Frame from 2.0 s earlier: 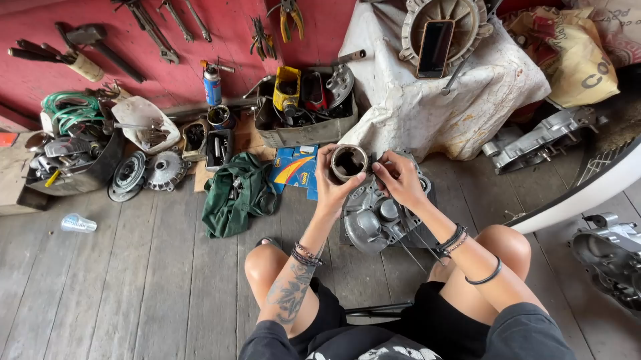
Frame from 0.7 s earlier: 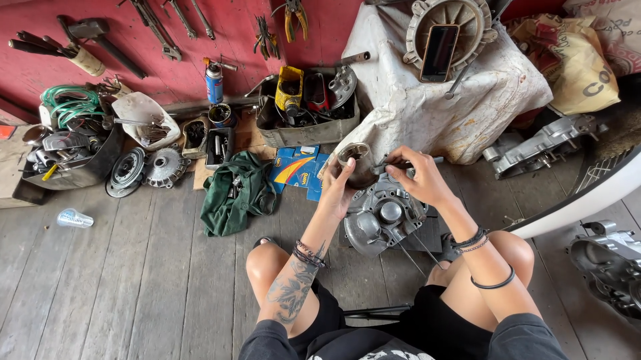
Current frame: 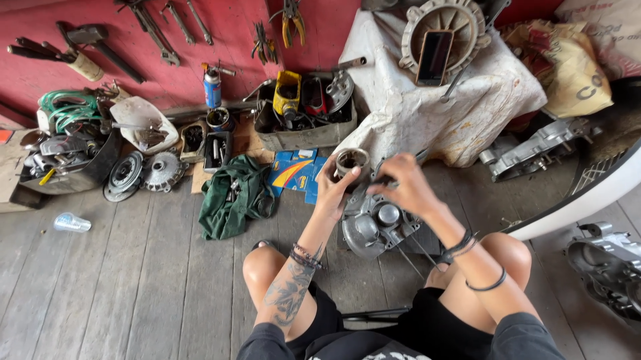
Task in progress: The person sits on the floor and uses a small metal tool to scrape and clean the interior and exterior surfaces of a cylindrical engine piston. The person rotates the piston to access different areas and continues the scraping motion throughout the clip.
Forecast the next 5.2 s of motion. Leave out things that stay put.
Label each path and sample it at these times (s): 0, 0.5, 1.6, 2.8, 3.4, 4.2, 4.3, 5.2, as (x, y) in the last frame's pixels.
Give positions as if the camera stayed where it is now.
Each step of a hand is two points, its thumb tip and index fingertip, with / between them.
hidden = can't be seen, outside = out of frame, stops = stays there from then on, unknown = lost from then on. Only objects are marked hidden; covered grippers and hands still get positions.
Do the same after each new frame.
black-handled wire brush: (389, 178) (387, 179) (396, 171) (404, 165) (401, 168) (408, 163) (396, 172) (395, 175)
right hand: (366, 195)/(379, 182) (364, 196)/(377, 183) (370, 188)/(388, 174) (378, 179)/(396, 168) (374, 184)/(392, 169) (381, 174)/(399, 165) (369, 190)/(386, 174) (368, 191)/(386, 179)

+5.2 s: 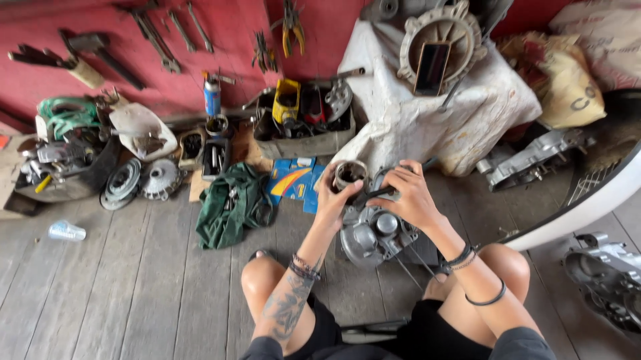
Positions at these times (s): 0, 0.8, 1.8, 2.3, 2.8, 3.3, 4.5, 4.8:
black-handled wire brush: (393, 186) (393, 189) (394, 184) (395, 184) (397, 185) (406, 176) (397, 185) (401, 181)
right hand: (366, 201)/(384, 190) (364, 207)/(380, 192) (369, 199)/(387, 185) (368, 198)/(386, 189) (370, 201)/(388, 188) (378, 193)/(395, 180) (370, 202)/(388, 188) (375, 195)/(392, 182)

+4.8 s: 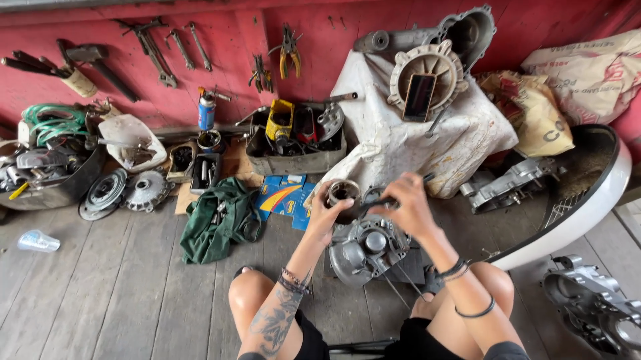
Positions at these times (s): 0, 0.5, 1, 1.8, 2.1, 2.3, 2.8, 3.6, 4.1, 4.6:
black-handled wire brush: (391, 199) (386, 206) (394, 197) (393, 198) (395, 200) (388, 205) (403, 195) (386, 206) (400, 193) (397, 197)
right hand: (366, 212)/(383, 200) (360, 219)/(376, 209) (368, 214)/(384, 200) (366, 213)/(383, 201) (367, 216)/(384, 203) (362, 220)/(379, 208) (377, 208)/(394, 198) (360, 224)/(377, 209) (373, 208)/(390, 196) (368, 215)/(384, 202)

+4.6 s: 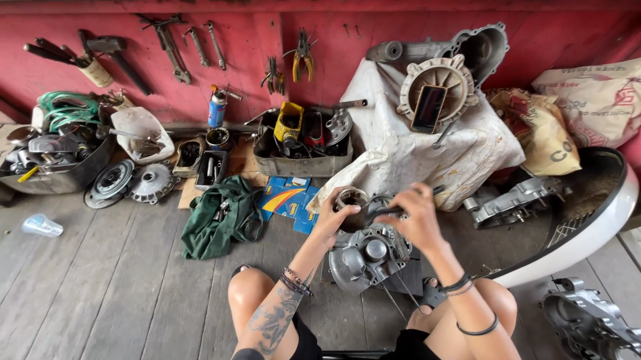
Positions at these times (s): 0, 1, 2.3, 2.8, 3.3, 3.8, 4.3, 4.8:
black-handled wire brush: (403, 206) (403, 206) (403, 204) (393, 212) (405, 204) (385, 213) (391, 213) (391, 211)
left hand: (359, 207)/(352, 189) (358, 210)/(351, 189) (361, 208)/(349, 186) (362, 209)/(351, 190) (354, 201)/(339, 187) (342, 185)/(336, 187) (341, 196)/(343, 190) (345, 199)/(347, 191)
right hand: (372, 222)/(389, 209) (378, 216)/(396, 207) (374, 218)/(393, 206) (363, 229)/(383, 215) (387, 202)/(397, 200) (378, 216)/(379, 213) (383, 209)/(383, 211) (382, 210)/(384, 211)

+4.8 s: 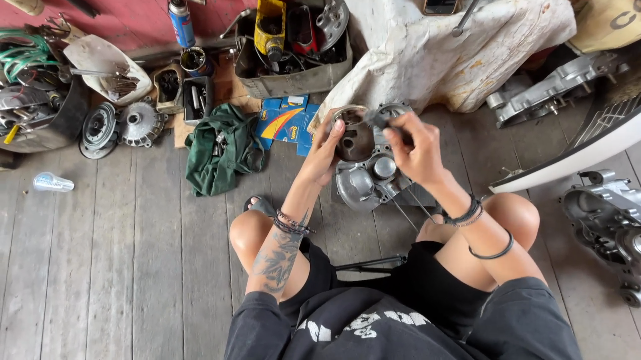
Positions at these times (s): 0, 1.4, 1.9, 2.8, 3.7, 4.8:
cylindrical metal piston: (353, 134) (343, 131) (348, 133) (340, 125) (336, 123) (344, 124)
black-handled wire brush: (397, 130) (378, 143) (393, 133) (394, 135) (378, 136) (385, 133)
left hand: (340, 122)/(343, 110) (329, 114)/(329, 103) (343, 120)/(345, 110) (357, 129)/(341, 108) (346, 121)/(333, 107) (338, 118)/(328, 105)
right hand: (386, 130)/(388, 131) (375, 148)/(378, 149) (384, 136)/(389, 138) (365, 160)/(370, 152) (372, 143)/(374, 128) (377, 139)/(379, 140)

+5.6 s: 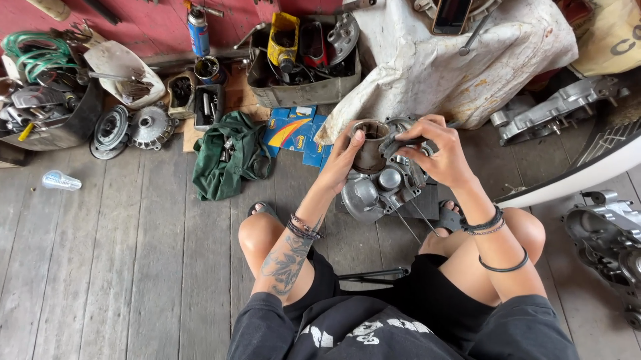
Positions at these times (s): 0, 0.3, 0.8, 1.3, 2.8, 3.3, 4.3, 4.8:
black-handled wire brush: (413, 141) (423, 134) (425, 133) (424, 132) (422, 136) (427, 132) (425, 127) (432, 125)
left hand: (362, 131)/(373, 119) (360, 133)/(371, 119) (368, 132)/(373, 115) (369, 135)/(377, 120) (376, 140)/(370, 117) (374, 143)/(366, 118) (370, 138)/(358, 118) (369, 140)/(355, 120)
right hand: (394, 153)/(400, 139) (404, 144)/(409, 134) (404, 145)/(411, 134) (401, 148)/(409, 135) (387, 165)/(403, 143) (391, 156)/(408, 138) (386, 153)/(407, 133) (391, 148)/(411, 131)

